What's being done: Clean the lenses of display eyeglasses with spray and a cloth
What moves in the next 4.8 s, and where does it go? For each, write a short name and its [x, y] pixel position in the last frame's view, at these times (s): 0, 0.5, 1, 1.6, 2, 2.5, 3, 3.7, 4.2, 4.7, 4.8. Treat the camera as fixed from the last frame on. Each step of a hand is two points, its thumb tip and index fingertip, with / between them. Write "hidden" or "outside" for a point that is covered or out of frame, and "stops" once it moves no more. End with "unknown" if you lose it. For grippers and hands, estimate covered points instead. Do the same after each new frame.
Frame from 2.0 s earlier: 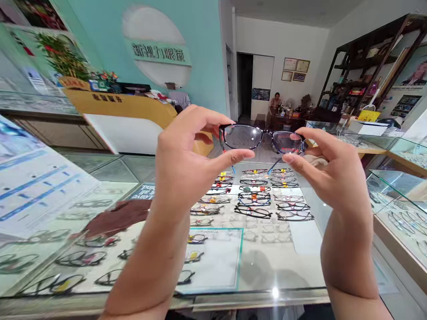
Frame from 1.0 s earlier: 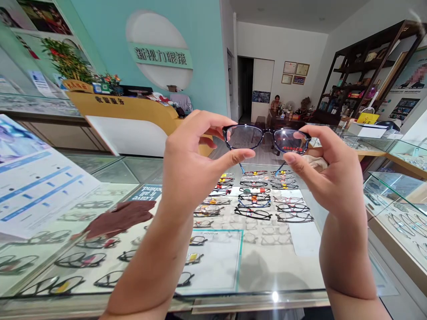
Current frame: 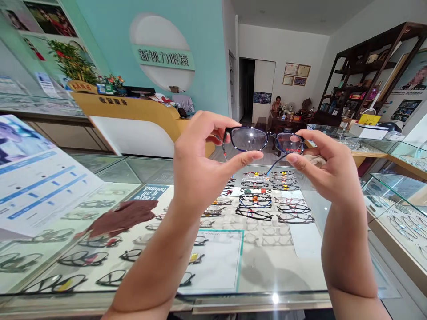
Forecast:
dark blue eyeglasses with blue temple tips: [267, 140] [267, 137] [268, 130] [274, 130] [268, 130] [265, 126] [261, 124] [258, 122] [266, 127] stops
cream cleaning cloth: [316, 161] [318, 160] [317, 153] [321, 154] [315, 152] [312, 154] [309, 151] [303, 161] stops
left hand: [269, 155]/[242, 132] [267, 152]/[241, 123] [258, 142]/[230, 114] [258, 141]/[240, 119] [259, 145]/[230, 117] [251, 153]/[227, 103] [253, 150]/[212, 103] [243, 141]/[219, 108] [256, 152]/[223, 110] stops
right hand: [283, 156]/[290, 141] [282, 154]/[293, 140] [281, 143]/[298, 132] [283, 143]/[306, 128] [281, 144]/[295, 128] [276, 144]/[296, 121] [276, 143]/[292, 119] [300, 128]/[288, 128] [308, 123]/[291, 140] [308, 124]/[293, 127] [308, 124]/[288, 133]

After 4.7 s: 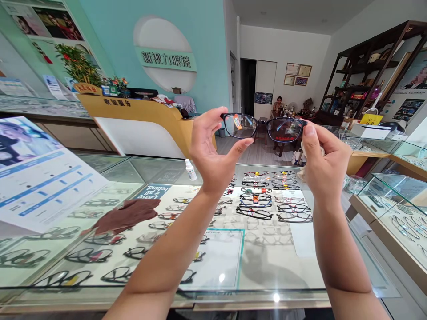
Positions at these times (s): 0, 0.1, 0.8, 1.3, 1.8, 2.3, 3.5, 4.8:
dark blue eyeglasses with blue temple tips: [263, 127] [264, 129] [268, 132] [268, 132] [272, 138] [273, 154] [282, 188] [280, 185]
cream cleaning cloth: [304, 162] [304, 160] [310, 163] [309, 164] [308, 160] [295, 163] hidden hidden
left hand: [253, 148]/[221, 110] [253, 150]/[223, 112] [259, 155]/[228, 109] [257, 148]/[229, 116] [247, 126]/[246, 132] [258, 137]/[265, 145] [244, 124]/[244, 136] [236, 124]/[244, 137]
right hand: [306, 124]/[292, 127] [306, 124]/[287, 133] [304, 123]/[297, 135] [299, 125]/[300, 143] [293, 136]/[289, 132] [268, 159]/[257, 139] [294, 190]/[291, 188] [289, 187]/[287, 184]

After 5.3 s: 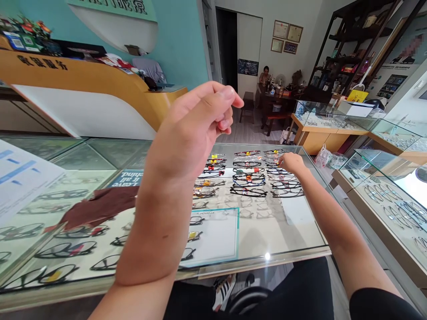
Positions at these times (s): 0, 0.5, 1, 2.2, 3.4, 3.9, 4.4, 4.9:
round black eyeglasses with yellow tag: [274, 154] [274, 148] [256, 112] [260, 108] [266, 117] [265, 119] [262, 124] [264, 134]
cream cleaning cloth: hidden hidden [282, 130] [284, 133] [282, 149] [281, 150] [281, 151] [286, 151]
left hand: [238, 86]/[238, 106] [238, 102]/[237, 111] [240, 118]/[238, 118] [265, 122]/[251, 132] [258, 123]/[252, 134] [266, 118]/[257, 122] [256, 125]/[252, 122] [218, 101]/[225, 100]
right hand: [282, 165]/[279, 164] [282, 148]/[280, 148] [267, 121]/[262, 119] [265, 117]/[262, 121] [265, 115]/[265, 128] [264, 116]/[263, 128] [262, 121]/[259, 133] [261, 131]/[266, 145]

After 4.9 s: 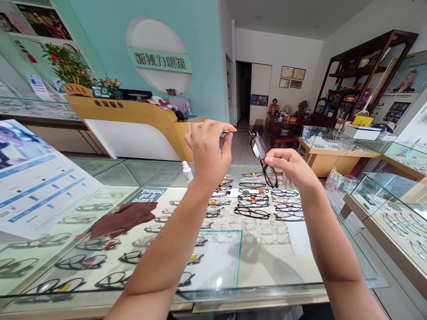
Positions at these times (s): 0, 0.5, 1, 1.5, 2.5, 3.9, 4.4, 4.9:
round black eyeglasses with yellow tag: [264, 160] [271, 146] [270, 146] [295, 130] [312, 128] [274, 143] [261, 154] [258, 156]
small white spray bottle: [187, 173] [187, 173] [187, 173] [187, 173] [186, 171] [225, 147] [227, 152] [234, 154]
cream cleaning cloth: [284, 174] [288, 174] [287, 173] [294, 160] [309, 156] [290, 170] [281, 177] [277, 178]
left hand: [229, 133]/[234, 132] [258, 149]/[263, 144] [266, 155]/[267, 153] [267, 154]/[258, 154] [189, 170]/[175, 162] [204, 105]/[228, 150] [224, 122]/[235, 159] [241, 135]/[241, 159]
right hand: [261, 157]/[267, 168] [272, 142]/[268, 148] [272, 141]/[267, 148] [296, 127]/[289, 131] [316, 121]/[307, 129] [273, 140]/[274, 147] [260, 150]/[262, 157] [255, 152]/[258, 160]

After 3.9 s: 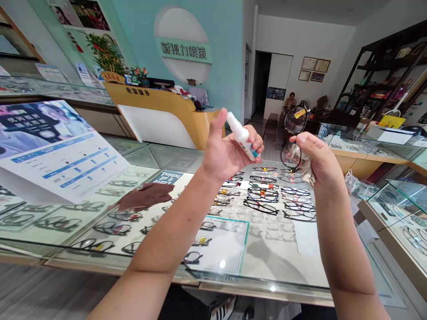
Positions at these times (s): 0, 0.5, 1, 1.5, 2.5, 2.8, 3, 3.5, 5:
round black eyeglasses with yellow tag: [294, 138] [278, 148] [274, 150] [281, 142] [291, 136] [292, 135] [293, 135] [290, 140] [286, 141]
small white spray bottle: [243, 138] [244, 144] [250, 146] [257, 146] [187, 159] [187, 159] hidden hidden [185, 162]
cream cleaning cloth: [308, 169] [297, 175] [293, 176] [293, 169] [301, 167] [303, 167] [304, 167] [305, 170] [254, 147]
left hand: [226, 92]/[245, 141] [244, 112]/[250, 151] [259, 127]/[256, 152] [263, 135]/[258, 153] [197, 149]/[190, 150] [207, 146]/[198, 143] [186, 145]/[173, 147] [197, 119]/[188, 111] [241, 125]/[231, 136]
right hand: [293, 134]/[292, 142] [278, 144]/[278, 152] [273, 146]/[274, 155] [280, 136]/[277, 144] [295, 125]/[287, 137] [294, 126]/[290, 136] [295, 126]/[292, 137] [294, 128]/[287, 142] [289, 135]/[287, 143]

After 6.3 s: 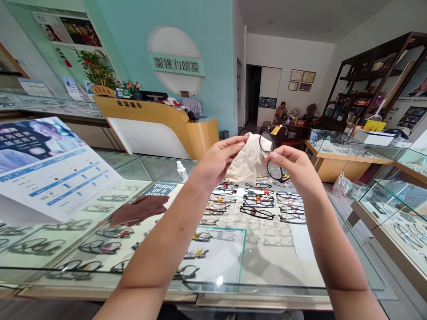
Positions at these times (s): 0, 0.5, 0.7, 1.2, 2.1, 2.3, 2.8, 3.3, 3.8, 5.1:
round black eyeglasses with yellow tag: [271, 156] [266, 158] [266, 158] [265, 164] [266, 166] [269, 160] [275, 147] [270, 150] [269, 151] [273, 147]
cream cleaning cloth: [248, 159] [258, 165] [258, 165] [257, 175] [258, 170] [255, 166] [266, 174] [265, 180] [261, 183] [265, 180]
left hand: [248, 144]/[250, 139] [267, 156]/[248, 149] [268, 158]/[246, 141] [268, 168]/[257, 158] [257, 143]/[253, 157] [251, 142]/[253, 157] [270, 158]/[268, 167] [276, 171]/[270, 166] [274, 160]/[271, 158] [266, 169]/[276, 154]
right hand: [267, 152]/[268, 161] [260, 159]/[264, 167] [262, 158]/[266, 168] [263, 163]/[267, 175] [257, 166]/[261, 173] [268, 156]/[268, 166] [278, 142]/[275, 151] [273, 143]/[271, 154] [272, 148]/[274, 161] [277, 144]/[277, 154]

